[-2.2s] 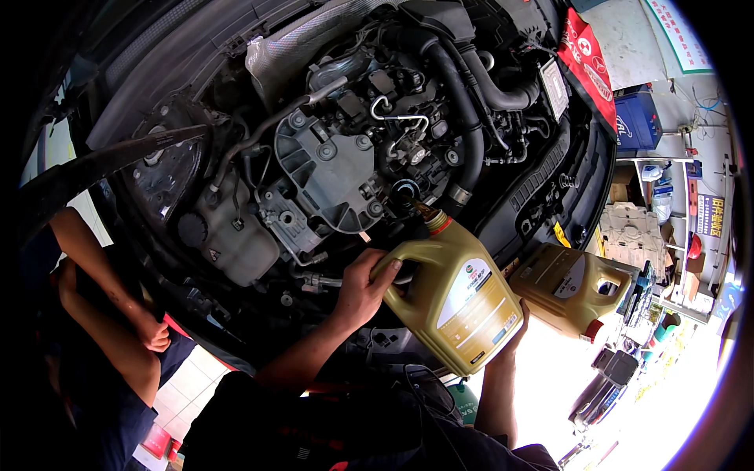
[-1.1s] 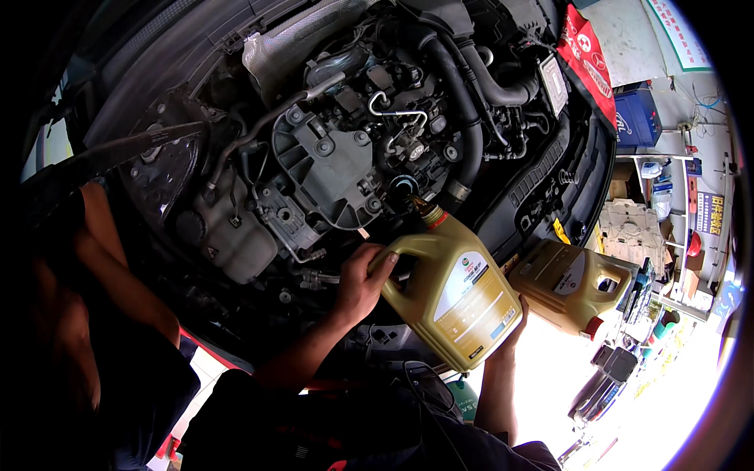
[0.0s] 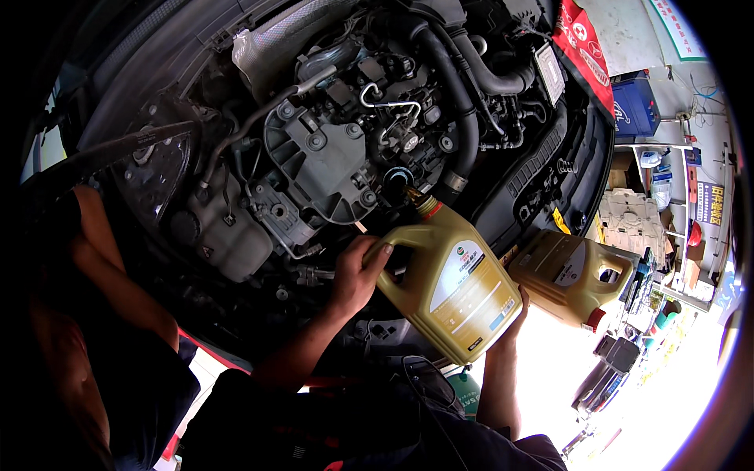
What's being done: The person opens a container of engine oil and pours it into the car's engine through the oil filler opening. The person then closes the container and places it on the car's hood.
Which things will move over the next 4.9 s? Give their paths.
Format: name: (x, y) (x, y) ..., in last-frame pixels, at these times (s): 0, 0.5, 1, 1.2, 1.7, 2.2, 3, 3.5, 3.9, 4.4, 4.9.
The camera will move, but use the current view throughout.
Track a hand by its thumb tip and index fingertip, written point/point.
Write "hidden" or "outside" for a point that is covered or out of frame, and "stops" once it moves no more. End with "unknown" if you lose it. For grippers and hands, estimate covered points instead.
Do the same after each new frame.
left hand: (387, 248)/(386, 247) (387, 247)/(384, 246) (387, 245)/(383, 245) (385, 244)/(382, 245) (384, 243)/(381, 242) (383, 241)/(381, 242) (380, 238)/(378, 241) (378, 236)/(378, 239) (380, 237)/(377, 242) (378, 234)/(377, 237) (376, 233)/(376, 235)
right hand: (523, 286)/(498, 282) (523, 286)/(498, 281) (522, 283)/(498, 278) (523, 282)/(496, 276) (522, 283)/(494, 275) (520, 282)/(494, 273) (520, 280)/(491, 270) (519, 279)/(489, 269) stops

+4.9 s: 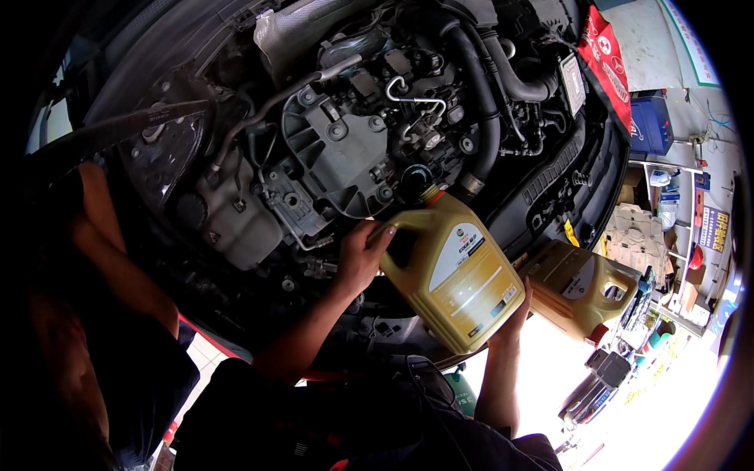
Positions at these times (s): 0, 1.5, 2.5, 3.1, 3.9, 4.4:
gold engine oil jug without cap: (451, 272) (450, 267) (458, 256) (467, 245) (471, 244) (474, 241)
left hand: (389, 229)/(388, 231) (386, 220)/(384, 222) (390, 210)/(391, 212) (396, 203)/(400, 207) (397, 204)/(401, 206) (397, 207)/(402, 212)
right hand: (525, 280)/(497, 269) (523, 273)/(497, 262) (536, 254)/(504, 243) (550, 242)/(515, 229) (552, 237)/(520, 223) (555, 233)/(525, 219)

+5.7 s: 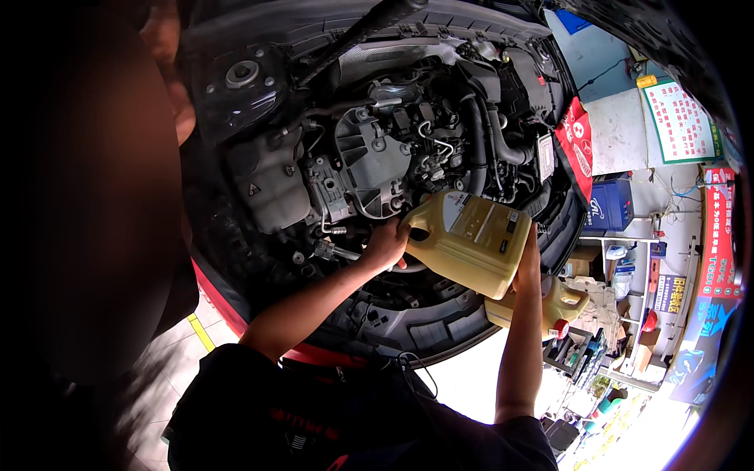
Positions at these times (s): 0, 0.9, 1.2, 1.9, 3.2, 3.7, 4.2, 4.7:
gold engine oil jug without cap: (468, 240) (458, 253) (455, 254) (458, 257) (460, 251) (458, 252) (453, 262) (476, 282)
left hand: (408, 226)/(408, 230) (410, 233)/(402, 227) (414, 236)/(404, 221) (424, 241)/(411, 215) (433, 249)/(423, 218) (430, 251)/(419, 220) (442, 265)/(429, 229) (519, 347)/(532, 311)
right hand: (532, 224)/(508, 224) (511, 260)/(494, 246) (505, 264)/(488, 251) (499, 270)/(487, 255) (490, 264)/(474, 252) (488, 264)/(471, 252) (483, 273)/(465, 260) (459, 351)/(496, 322)

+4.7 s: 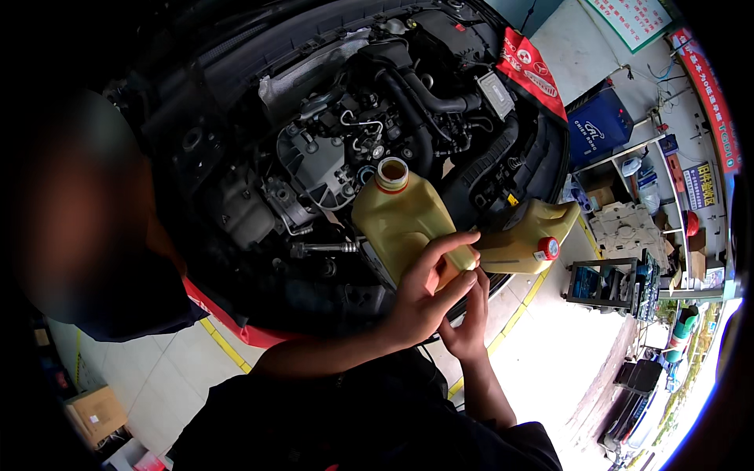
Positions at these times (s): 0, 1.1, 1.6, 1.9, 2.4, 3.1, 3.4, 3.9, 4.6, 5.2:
gold engine oil jug without cap: (406, 226) (456, 161) (446, 146) (440, 134) (436, 124) (437, 127) (447, 133) (450, 157) (447, 168) (446, 172)
left hand: (468, 279)/(468, 234) (288, 311)/(287, 304) (296, 313)/(293, 309) (298, 313)/(295, 310) (302, 313)/(298, 310) (301, 313)/(298, 310) (302, 313)/(298, 309) (297, 316)/(295, 311) stops
right hand: (435, 307)/(464, 265) (418, 143)/(414, 129) (399, 147)/(391, 135) (382, 149)/(378, 143) (378, 148)/(373, 141) (380, 148)/(371, 142) (398, 142)/(387, 135) (422, 157)/(409, 141) (415, 163)/(408, 149) (421, 161)/(420, 143)

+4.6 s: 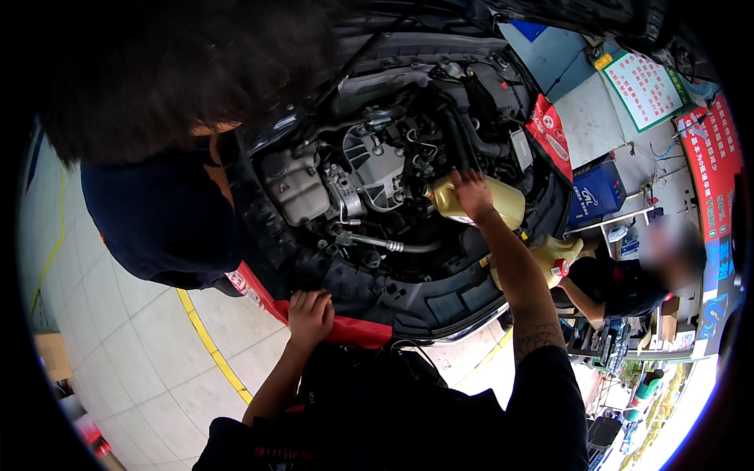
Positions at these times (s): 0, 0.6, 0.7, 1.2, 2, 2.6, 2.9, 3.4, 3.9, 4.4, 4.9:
gold engine oil jug without cap: (477, 200) (478, 203) (481, 205) (482, 219) (500, 389) (490, 436) (456, 437) (412, 416) (385, 403) (417, 424) hidden
crumpled white wiping cloth: hidden hidden hidden hidden hidden outside outside outside outside (427, 458) (467, 416)
left hand: (326, 301)/(328, 296) (328, 302)/(330, 291) (328, 301)/(329, 289) (371, 275)/(374, 267) (464, 352)/(464, 347) (480, 436)/(485, 426) (454, 439)/(461, 428) (409, 419)/(418, 409) (375, 407)/(378, 401) (407, 445)/(405, 447) (446, 402)/(449, 393)
right hand: (456, 189)/(455, 175) (466, 187)/(469, 172) (470, 187)/(475, 173) (518, 211)/(524, 208) (533, 435)/(529, 419) (474, 439)/(476, 435) (446, 442)/(451, 437) outside outside (403, 462)/(410, 457) (443, 410)/(453, 400)

